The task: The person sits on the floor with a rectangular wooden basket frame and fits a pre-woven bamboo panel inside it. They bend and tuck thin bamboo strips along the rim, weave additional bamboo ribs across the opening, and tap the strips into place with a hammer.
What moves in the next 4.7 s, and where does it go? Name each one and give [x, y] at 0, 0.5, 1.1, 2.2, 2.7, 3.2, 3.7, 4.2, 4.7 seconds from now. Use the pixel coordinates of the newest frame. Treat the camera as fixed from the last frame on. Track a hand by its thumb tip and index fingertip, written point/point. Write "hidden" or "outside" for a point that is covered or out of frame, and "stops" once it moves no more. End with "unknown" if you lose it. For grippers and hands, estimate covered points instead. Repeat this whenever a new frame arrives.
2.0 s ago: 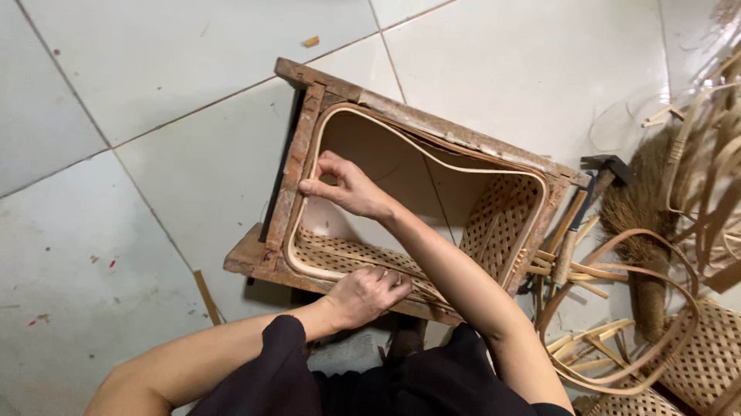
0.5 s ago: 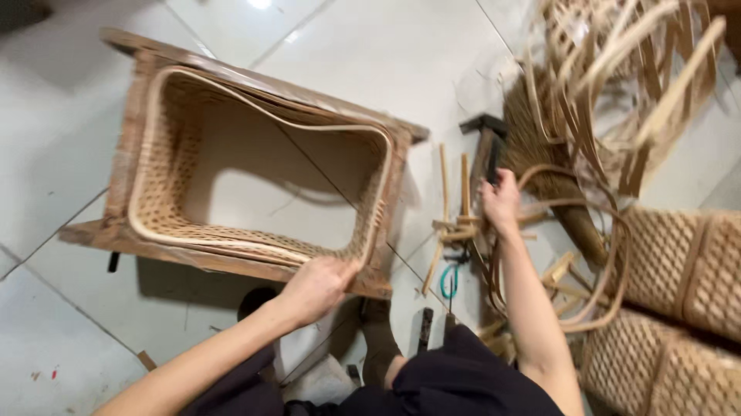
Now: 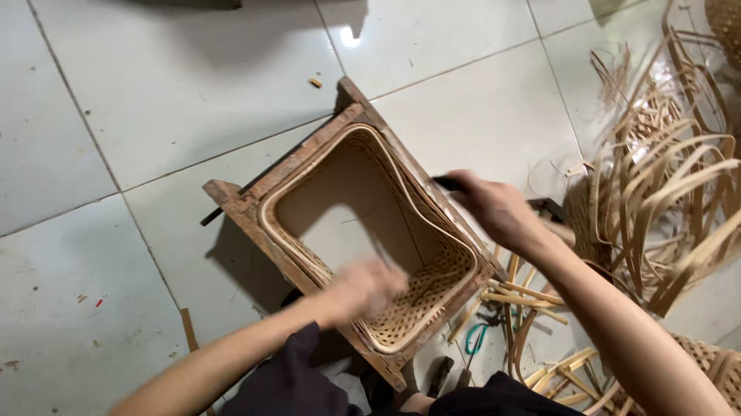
wooden frame with woven bamboo basket: [365, 237] [347, 227] [342, 207] [333, 203] [335, 200] [341, 212] [365, 234] [367, 232] [371, 236]
wooden-handled knife: [509, 209] [390, 127] [365, 102] [372, 131] [337, 104] [395, 86] [512, 261] [505, 261] [496, 262]
left hand: [386, 298]/[397, 282] [287, 208]/[301, 171] [292, 202]/[297, 177] [291, 200]/[291, 186] [290, 197]/[279, 187] [288, 199]/[283, 197] [308, 186]/[320, 189] [293, 174]/[310, 181] [291, 177]/[310, 183]
right hand: [457, 195]/[449, 177] [353, 154]/[331, 142] [328, 154]/[335, 151] [330, 173]/[326, 162] [305, 178]/[323, 165] [333, 128]/[331, 127] [508, 222]/[503, 236] [327, 167]/[328, 174] [319, 161]/[313, 179]

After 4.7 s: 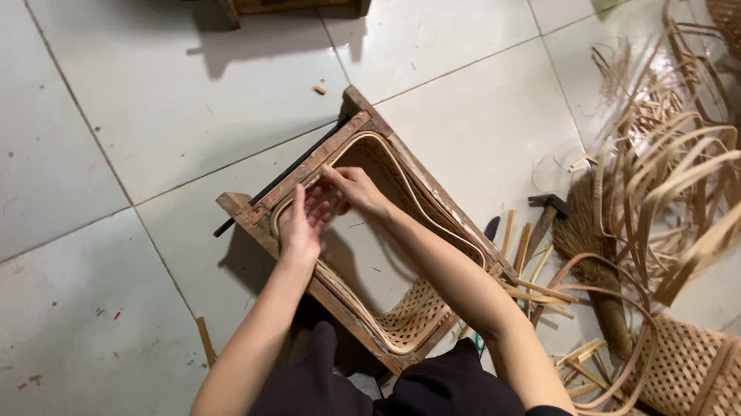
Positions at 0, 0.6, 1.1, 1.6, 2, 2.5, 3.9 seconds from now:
wooden frame with woven bamboo basket: [380, 240] [399, 279] [415, 281] [393, 249] [382, 247] [371, 248] [366, 231]
left hand: [297, 183]/[316, 188] [247, 301]/[276, 271] [417, 243]/[459, 196] [428, 252]/[431, 208] [422, 248]/[422, 210] [422, 253]/[421, 217] [422, 336]/[438, 290]
right hand: [324, 165]/[319, 183] [478, 319]/[473, 311] [419, 320]/[420, 313] [299, 294]/[290, 282] [297, 299]/[288, 281] [295, 298]/[287, 282] [567, 212]/[572, 204]

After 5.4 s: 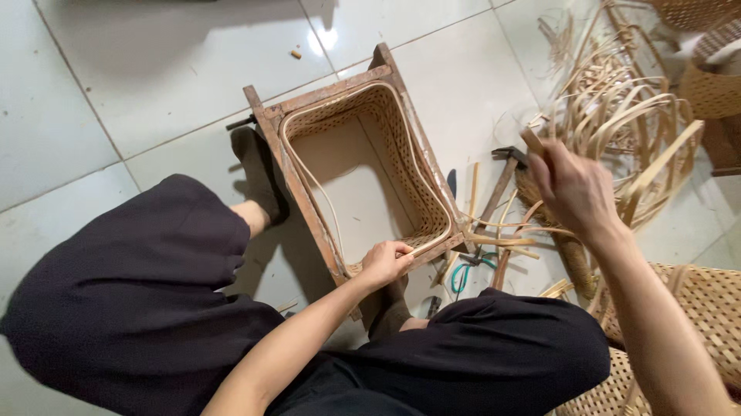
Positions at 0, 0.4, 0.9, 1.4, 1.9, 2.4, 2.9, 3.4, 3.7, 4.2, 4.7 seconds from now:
wooden frame with woven bamboo basket: [361, 176] [357, 177] [357, 177] [357, 177] [357, 177] [357, 177] [344, 192] [358, 182] [359, 176] stops
long narrow bamboo rib: [544, 196] [452, 142] [435, 161] [417, 166] [409, 169] [411, 175] [392, 182] [389, 162] stops
long pale bamboo rib: hidden hidden hidden hidden hidden hidden hidden [538, 147] [422, 150] [394, 170] [380, 172]
left hand: [413, 258]/[415, 248] [435, 213]/[442, 197] [438, 229]/[442, 216] [429, 220]/[430, 207] [424, 214]/[423, 209] [427, 215]/[422, 207] [405, 273]/[394, 277] [377, 294]/[378, 284] [420, 244]/[414, 207] [407, 240]/[406, 235] [398, 230]/[399, 233]
right hand: [534, 158]/[539, 155] [441, 67]/[436, 69] [421, 98]/[426, 94] [385, 117]/[396, 115] [381, 128]/[384, 126] [381, 138]/[380, 130] [480, 187]/[487, 181] [541, 105]/[547, 96] [407, 95]/[407, 88] [377, 117]/[382, 116] [350, 142]/[350, 128]

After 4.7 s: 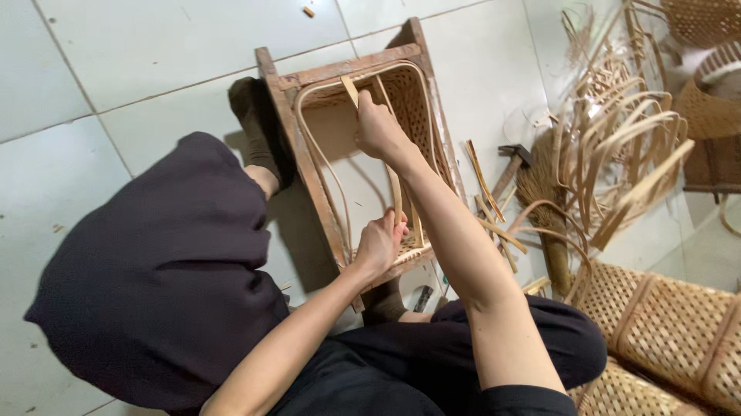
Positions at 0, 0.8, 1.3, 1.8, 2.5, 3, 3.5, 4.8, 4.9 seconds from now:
wooden frame with woven bamboo basket: [370, 168] [370, 168] [379, 165] [409, 128] [396, 134] [354, 184] [363, 183] [371, 180] [374, 178]
wooden-handled knife: [472, 206] [472, 206] [472, 206] [472, 206] [472, 206] [472, 206] [472, 206] [489, 211] [519, 220]
long pale bamboo rib: [390, 162] [384, 162] [374, 181] stops
short tan bamboo strip: hidden hidden hidden hidden [489, 214] [490, 192] [488, 188] [489, 172] [489, 172]
left hand: [399, 223]/[399, 224] [399, 190]/[387, 185] outside unknown
right hand: [361, 124]/[362, 109] [403, 187]/[405, 178] [340, 265]/[351, 236] [404, 240]/[409, 211] [481, 234]/[480, 228] [478, 200]/[484, 193] [475, 166]/[486, 155] [476, 194]/[482, 192] [494, 204]/[494, 199]

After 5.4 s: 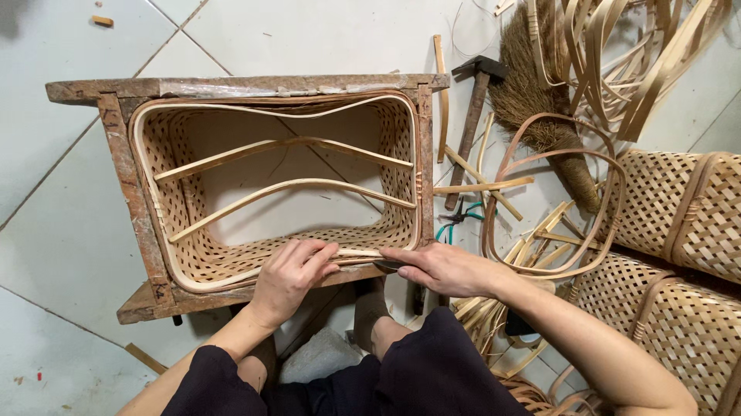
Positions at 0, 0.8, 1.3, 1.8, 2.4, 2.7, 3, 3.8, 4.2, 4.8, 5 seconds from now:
wooden-handled knife: [440, 277] [434, 269] [433, 270] [433, 266] [429, 298] [423, 300] [426, 299] [493, 319] [463, 254] [455, 246] [455, 246]
short thin bamboo rib: [484, 186] [484, 186] [484, 186] [484, 186] [484, 186] [484, 186] [484, 186] [484, 186] [484, 186] [490, 177] [401, 181]
left hand: [336, 269]/[333, 245] [335, 269]/[332, 245] [335, 267]/[331, 245] [336, 266]/[330, 244] [337, 264]/[331, 246] [340, 289]/[328, 243] [330, 290]/[330, 245] [329, 289]/[330, 255] [330, 290]/[335, 257] [332, 284]/[331, 259] [334, 282]/[332, 258]
right hand: [401, 272]/[382, 247] [397, 273]/[380, 251] [397, 273]/[381, 251] [396, 270]/[381, 251] [393, 286]/[380, 250] [392, 290]/[380, 256] [391, 289]/[380, 257] [427, 290]/[411, 254] [446, 238]/[440, 214] [498, 110]/[488, 104] [399, 100]/[387, 92]

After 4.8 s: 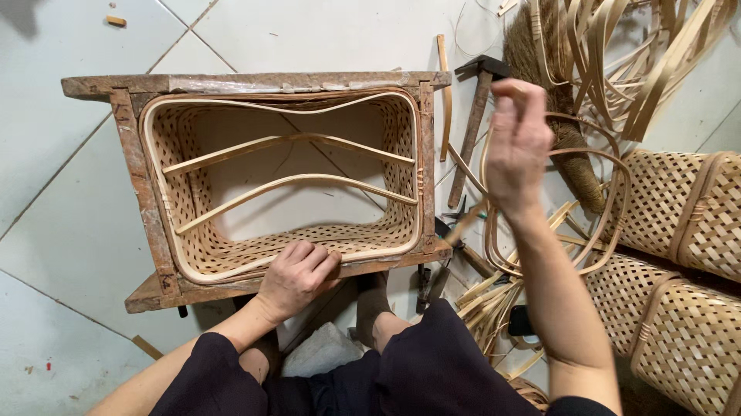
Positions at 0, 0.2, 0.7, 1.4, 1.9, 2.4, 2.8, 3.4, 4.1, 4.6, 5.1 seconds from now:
wooden frame with woven bamboo basket: [284, 185] [285, 185] [285, 185] [290, 178] [293, 174] [282, 186] [295, 180] [303, 175] [297, 170] stops
short thin bamboo rib: [492, 173] [403, 176] [386, 182] [388, 178] [387, 174] stops
short bamboo rib with dark side: [475, 180] [475, 180] [475, 180] [475, 180] [475, 180] [475, 180] [475, 132] [383, 162] [348, 179] [357, 176] [347, 176]
left hand: [336, 281]/[335, 255] [338, 279]/[335, 255] [349, 243]/[335, 217] [326, 108]/[325, 94] [331, 99]/[329, 91] [320, 245]/[304, 211] [315, 281]/[303, 245] [322, 273]/[307, 250] [314, 136]/[309, 114] [310, 97]/[309, 83] [310, 89]/[305, 84]
right hand: [500, 107]/[491, 102] [402, 97]/[391, 89] [376, 103]/[371, 111] [366, 109]/[374, 115] [366, 110]/[374, 117] [455, 107]/[461, 104] [472, 122]/[473, 122] [452, 67]/[437, 65] [347, 103]/[348, 98] [345, 109]/[351, 111] [337, 110]/[345, 113]

